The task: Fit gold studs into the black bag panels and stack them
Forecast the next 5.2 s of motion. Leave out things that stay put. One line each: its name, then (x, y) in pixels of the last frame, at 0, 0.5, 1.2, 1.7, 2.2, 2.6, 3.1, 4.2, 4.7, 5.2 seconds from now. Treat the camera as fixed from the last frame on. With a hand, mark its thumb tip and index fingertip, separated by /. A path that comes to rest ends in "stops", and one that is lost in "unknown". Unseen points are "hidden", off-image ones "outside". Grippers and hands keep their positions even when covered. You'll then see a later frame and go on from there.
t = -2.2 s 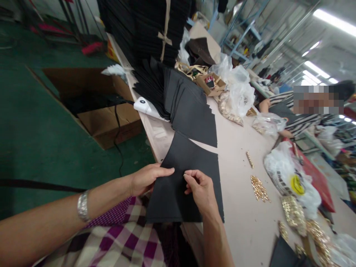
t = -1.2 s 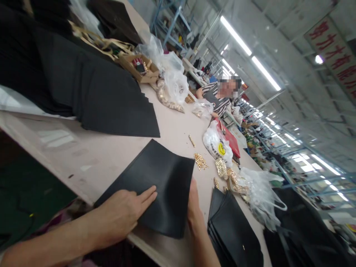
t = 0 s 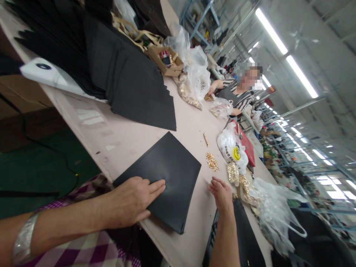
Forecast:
black bag panel: (165, 181) (166, 180) (163, 182) (164, 180) (164, 178) (166, 180) (166, 181) (165, 180) (204, 215) (249, 245)
small gold stud: (212, 180) (201, 180) (168, 187) (168, 186) (172, 186) (168, 188) (163, 186) (163, 190) (204, 211) hidden
right hand: (213, 180)/(212, 179) (204, 183)/(205, 178) (173, 178)/(175, 183) (170, 185)/(172, 186) (174, 185)/(174, 185) (170, 188)/(169, 188) (165, 185)/(163, 187) (197, 186)/(203, 180) (252, 242)/(254, 224) unknown

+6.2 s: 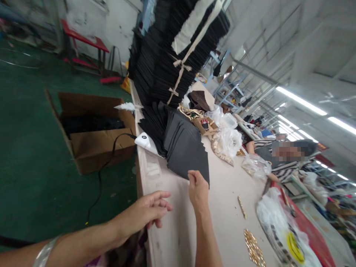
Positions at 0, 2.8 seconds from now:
black bag panel: (189, 154) (199, 249)
left hand: (167, 210)/(171, 195) outside/(195, 254)

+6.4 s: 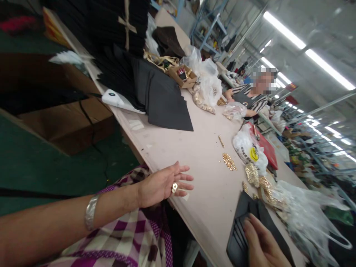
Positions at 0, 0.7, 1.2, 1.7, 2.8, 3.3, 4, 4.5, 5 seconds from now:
black bag panel: (171, 106) (171, 106) (171, 106) (166, 108) (161, 160) (162, 156) (184, 166) (182, 168) (181, 168)
left hand: (179, 161)/(190, 170) (177, 162)/(183, 159) (159, 140)/(171, 143) (137, 122)/(140, 124) (153, 155)/(146, 164) (157, 156)/(154, 166) (164, 184)/(184, 175) (167, 190)/(181, 178) (170, 191)/(180, 177)
right hand: (233, 217)/(235, 209) (171, 179)/(169, 178) (163, 157)/(159, 153) (170, 124)/(167, 126) (163, 159)/(162, 161) (164, 154)/(169, 155) (221, 165)/(219, 161) (221, 160)/(219, 159) (220, 164)/(219, 162)

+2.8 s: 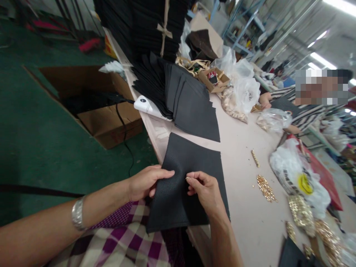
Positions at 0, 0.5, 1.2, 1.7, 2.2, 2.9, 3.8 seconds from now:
black bag panel: (186, 182) (189, 178) (211, 190) (209, 192) (207, 191) (205, 189) (204, 189)
small gold stud: hidden hidden hidden hidden (255, 190) (208, 191) (204, 194)
left hand: (178, 173)/(169, 183) (182, 177)/(178, 187) (185, 207)/(210, 199) (189, 215)/(205, 203) (192, 218)/(205, 202) (192, 223)/(204, 201) (194, 224)/(205, 202)
right hand: (188, 178)/(187, 178) (190, 172)/(195, 173) (258, 193)/(254, 186) (256, 185)/(252, 182) (256, 192)/(253, 186) (209, 195)/(209, 191) (206, 194)/(207, 190)

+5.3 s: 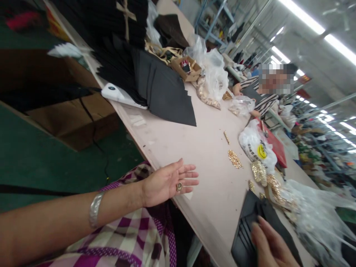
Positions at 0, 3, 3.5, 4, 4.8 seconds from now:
black bag panel: (172, 98) (175, 147) (194, 171) (191, 169) (190, 169)
small gold stud: hidden hidden hidden (240, 164) (194, 172)
left hand: (182, 159)/(196, 169) (172, 146)/(172, 153) (173, 179)/(194, 174) (167, 188)/(190, 177) (178, 196)/(191, 179)

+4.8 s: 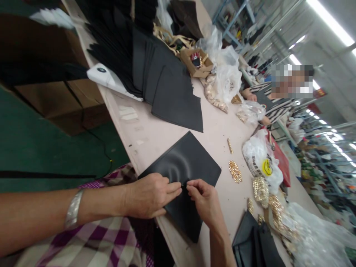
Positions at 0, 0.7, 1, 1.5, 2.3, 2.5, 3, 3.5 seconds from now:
black bag panel: (182, 182) (180, 178) (182, 177) (189, 188) outside outside outside hidden
left hand: (163, 212)/(181, 193) (164, 214)/(178, 195) (163, 206)/(182, 194) (160, 199)/(184, 201) (180, 172)/(196, 187) (179, 171)/(195, 186) (170, 172)/(186, 168) (152, 134)/(170, 140)
right hand: (188, 186)/(186, 187) (184, 186)/(184, 189) (182, 186)/(185, 184) (212, 195)/(215, 185) unknown

